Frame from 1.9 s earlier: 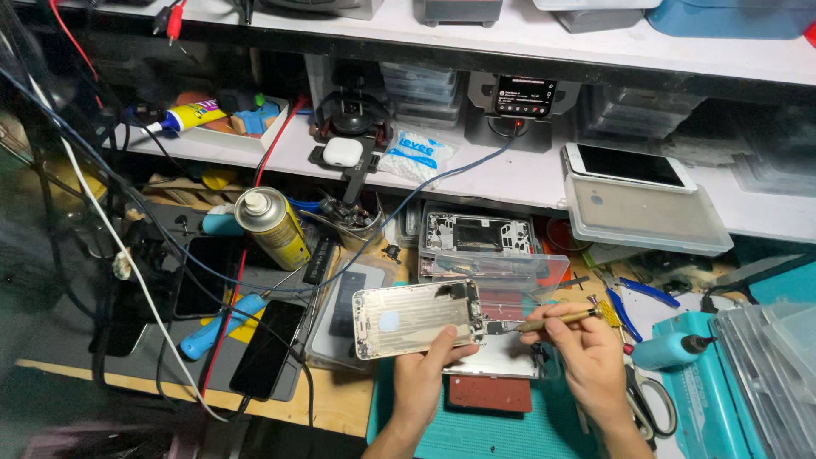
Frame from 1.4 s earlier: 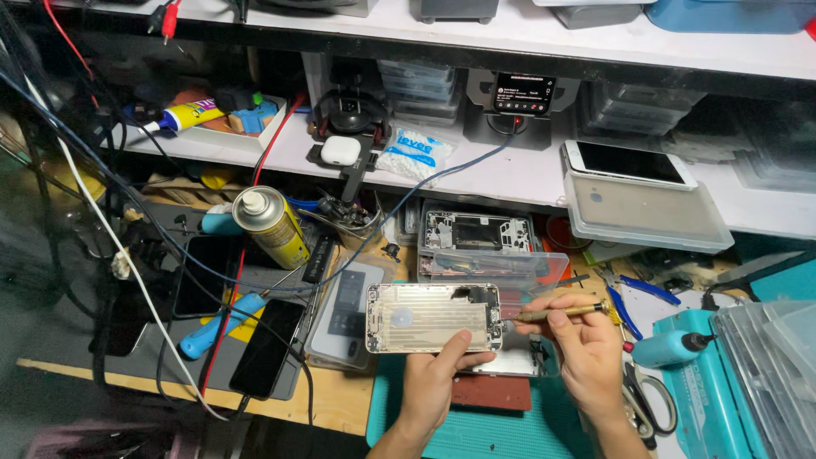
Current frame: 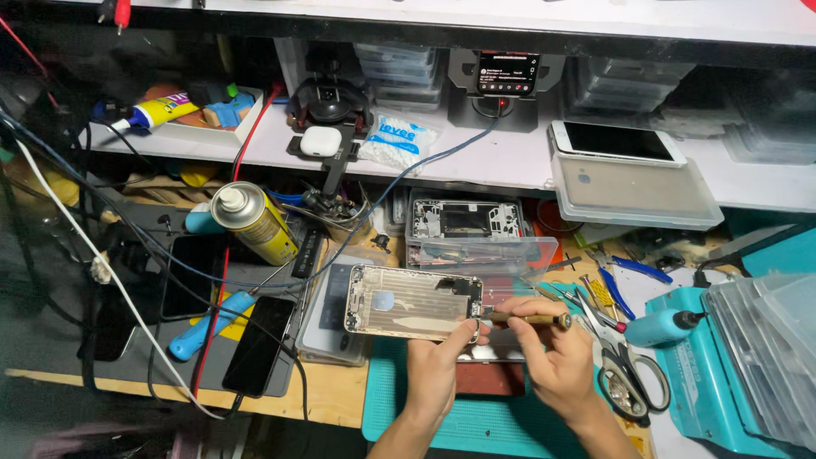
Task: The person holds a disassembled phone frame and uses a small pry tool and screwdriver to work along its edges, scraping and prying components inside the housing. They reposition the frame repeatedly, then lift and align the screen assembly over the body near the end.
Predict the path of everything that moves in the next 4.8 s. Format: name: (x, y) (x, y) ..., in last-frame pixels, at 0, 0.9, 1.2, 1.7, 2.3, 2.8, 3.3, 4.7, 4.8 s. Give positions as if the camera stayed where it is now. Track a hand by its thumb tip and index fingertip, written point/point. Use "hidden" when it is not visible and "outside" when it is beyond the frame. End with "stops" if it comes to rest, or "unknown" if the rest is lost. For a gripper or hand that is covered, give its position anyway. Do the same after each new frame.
gold metal phone back housing: (413, 305) (398, 285) (398, 285) (399, 286) (400, 289) (417, 300) (429, 306) (434, 313) (437, 310)
small brass-handled screwdriver: (528, 319) (508, 321) (506, 319) (507, 320) (508, 321) (507, 322) (514, 317) stops
left hand: (470, 324)/(474, 319) (449, 301)/(457, 302) (450, 301)/(457, 302) (452, 302)/(459, 303) (453, 304)/(459, 306) (460, 306)/(464, 304) (457, 313)/(464, 311) stops
right hand: (516, 321)/(517, 310) (497, 320)/(495, 307) (495, 319)/(492, 304) (496, 320)/(495, 306) (497, 320)/(495, 307) (494, 321)/(494, 308) (497, 310)/(496, 302) (495, 315)/(499, 299) (496, 318)/(503, 298)

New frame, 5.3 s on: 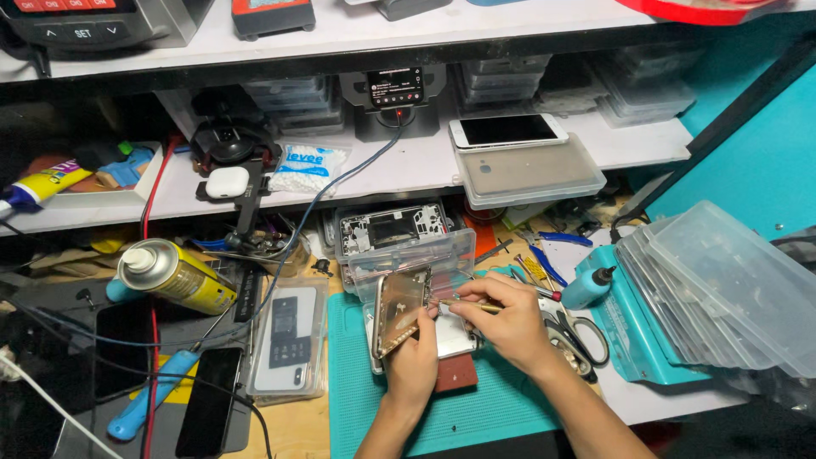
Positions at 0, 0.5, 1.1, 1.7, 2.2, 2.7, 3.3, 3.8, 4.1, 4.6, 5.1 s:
gold metal phone back housing: (402, 311) (403, 315) (366, 314) (312, 334) (313, 335) (312, 333) (332, 325) (328, 323) (333, 323) (367, 312) (379, 331)
small brass-handled screwdriver: (476, 306) (477, 305) (484, 296) (477, 295) (455, 300) (456, 301) (483, 293) (481, 301) (490, 311) (495, 306) (497, 304)
left hand: (425, 313)/(434, 310) (425, 316)/(436, 313) (396, 309)/(406, 302) (352, 316)/(361, 303) (350, 320)/(362, 306) (351, 320)/(363, 306) (368, 319)/(380, 317) (369, 320)/(376, 317) (375, 322)/(382, 320) (388, 333)/(375, 321) (396, 352)/(391, 361)
right hand: (458, 309)/(461, 294) (457, 308)/(461, 298) (465, 300)/(461, 287) (461, 296)/(458, 287) (436, 300)/(439, 295) (439, 302)/(443, 295) (469, 294)/(470, 287) (471, 306)/(468, 297) (479, 315)/(473, 306) (484, 309)/(481, 306) (485, 307)/(481, 303)

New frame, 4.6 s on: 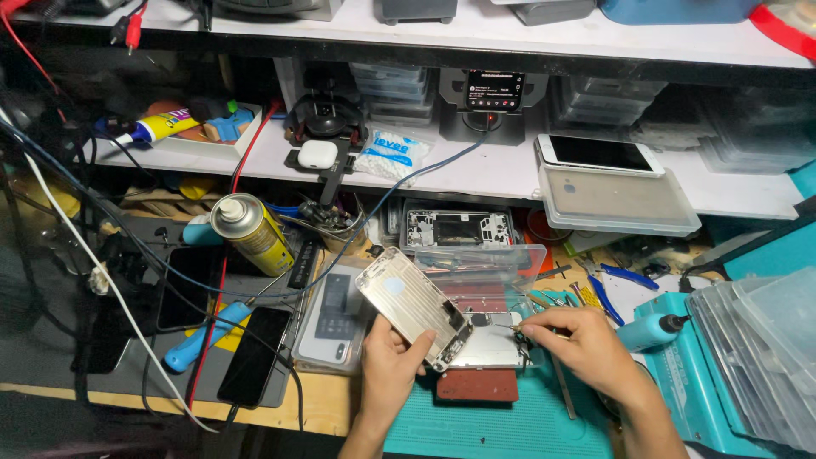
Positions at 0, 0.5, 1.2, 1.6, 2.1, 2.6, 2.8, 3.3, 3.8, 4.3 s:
gold metal phone back housing: (413, 307) (419, 328) (420, 331) stops
small brass-handled screwdriver: (542, 330) (544, 328) (555, 324) (547, 328) (546, 333) (552, 327) (548, 319) (521, 315) (545, 326) (547, 339)
left hand: (430, 332)/(419, 318) (432, 352)/(425, 360) (473, 349)/(456, 347) (492, 335)/(484, 317) (490, 327)/(487, 321) (478, 323)/(476, 321) (466, 312)/(463, 310) (467, 307)/(465, 305) (489, 330)/(486, 326) (503, 345)/(497, 326)
right hand: (531, 331)/(527, 327) (532, 328)/(527, 323) (535, 325)/(528, 317) (533, 333)/(527, 322) (530, 334)/(525, 325) (533, 326)/(530, 315) (528, 315)/(528, 305) (502, 311)/(506, 307) (530, 324)/(530, 317) (533, 339)/(529, 332)

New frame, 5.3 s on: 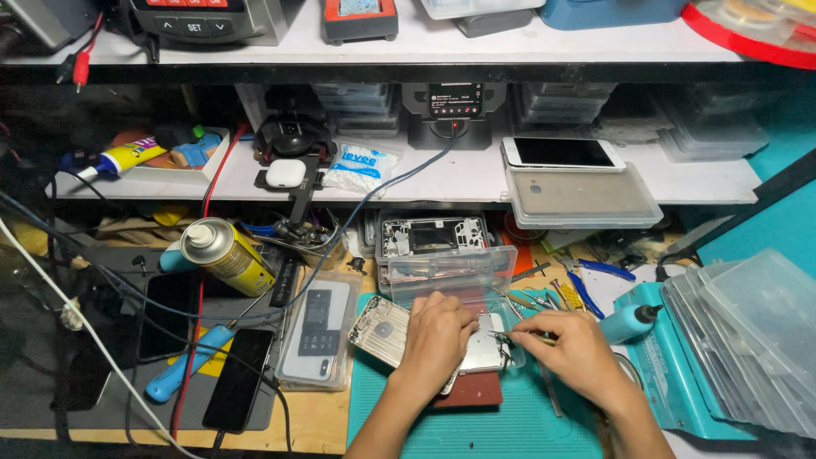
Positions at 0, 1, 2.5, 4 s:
small brass-handled screwdriver: (535, 337) (519, 335) (522, 337) (521, 330)
left hand: (475, 324)/(472, 321) (444, 320)/(442, 313) (468, 337)/(465, 333) (396, 346)/(399, 346)
right hand: (518, 337)/(517, 330) (504, 339)/(501, 328) (506, 343)/(504, 332) (505, 335)/(501, 319)

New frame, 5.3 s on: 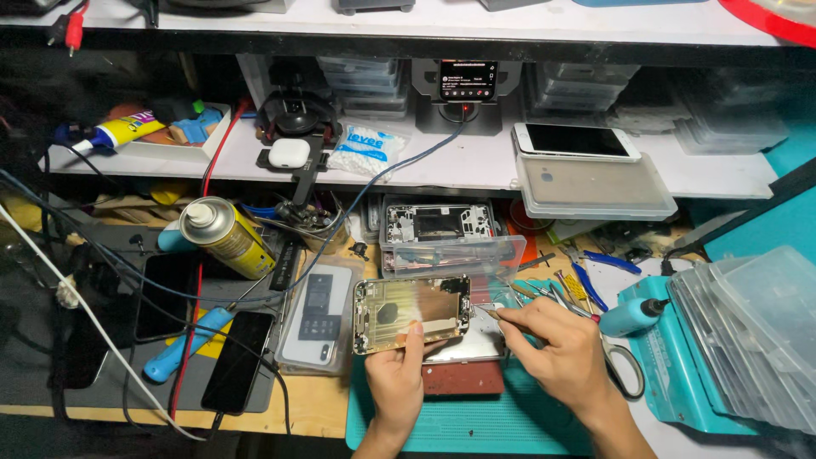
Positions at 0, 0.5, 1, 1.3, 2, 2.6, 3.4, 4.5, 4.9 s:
gold metal phone back housing: (411, 314) (409, 317) (417, 327) (420, 331) (431, 324) (441, 313) (439, 309) (424, 290) (453, 295)
small brass-handled screwdriver: (519, 325) (517, 325) (514, 326) (511, 325) (511, 317) (528, 312) (521, 313) (520, 290) (527, 274)
left hand: (416, 330)/(427, 323) (415, 334)/(426, 330) (424, 343)/(426, 337) (426, 344)/(428, 336) (436, 338)/(437, 335) (449, 325)/(453, 324) (442, 325)/(448, 320) (424, 304)/(444, 298) (385, 308)/(415, 280)
right hand: (506, 326)/(505, 311) (505, 323)/(501, 308) (501, 324)/(499, 309) (498, 324)/(498, 308) (496, 319)/(500, 300) (505, 309)/(512, 295) (500, 309)/(506, 296) (500, 291)/(493, 286) (509, 275)/(500, 281)

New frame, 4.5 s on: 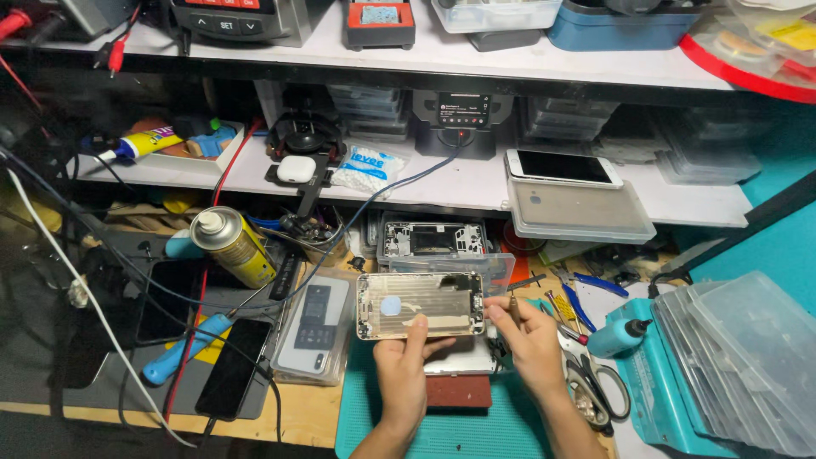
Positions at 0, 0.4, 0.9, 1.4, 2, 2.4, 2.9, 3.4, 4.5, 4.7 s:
gold metal phone back housing: (420, 306) (448, 312) (450, 366) (457, 364) (454, 368) (456, 381) (455, 383) (392, 353) (406, 360) (407, 359)
small brass-handled screwdriver: (514, 310) (521, 294) (502, 302) (507, 304) (513, 310) (507, 316) (496, 319) (536, 329) (516, 323) (520, 316)
left hand: (419, 320)/(439, 315) (381, 322)/(412, 297) (468, 329)/(473, 315) (473, 335)/(476, 313) (461, 320)/(466, 318) (463, 329)/(456, 334) (465, 330)/(459, 335) (416, 308)/(417, 304) (441, 335)/(436, 324) (457, 369)/(441, 318)
right hand: (494, 310)/(487, 305) (503, 296)/(494, 300) (485, 311)/(484, 325) (484, 311)/(487, 323) (491, 318)/(486, 318) (486, 328)/(483, 328) (475, 325)/(476, 330) (534, 308)/(512, 295) (499, 334)/(497, 327) (505, 324)/(504, 316)

